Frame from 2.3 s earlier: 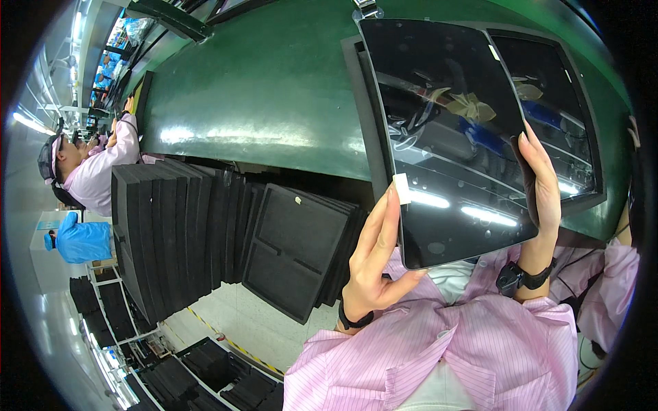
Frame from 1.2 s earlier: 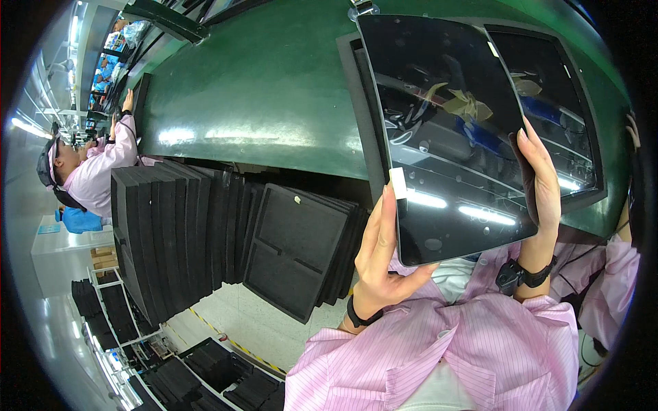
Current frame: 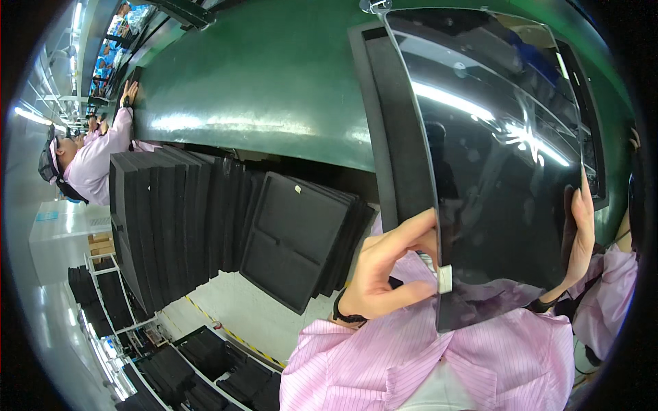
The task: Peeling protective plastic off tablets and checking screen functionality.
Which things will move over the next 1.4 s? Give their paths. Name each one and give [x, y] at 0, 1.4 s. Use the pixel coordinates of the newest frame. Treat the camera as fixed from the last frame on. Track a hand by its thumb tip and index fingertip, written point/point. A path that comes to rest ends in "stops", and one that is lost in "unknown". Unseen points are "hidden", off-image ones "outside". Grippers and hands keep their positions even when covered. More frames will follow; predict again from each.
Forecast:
black glossy tablet screen with protective film: [496, 170] [589, 281]
left hand: [432, 283]/[434, 203] [546, 321]/[516, 342]
right hand: [572, 192]/[559, 153] [536, 127]/[516, 160]

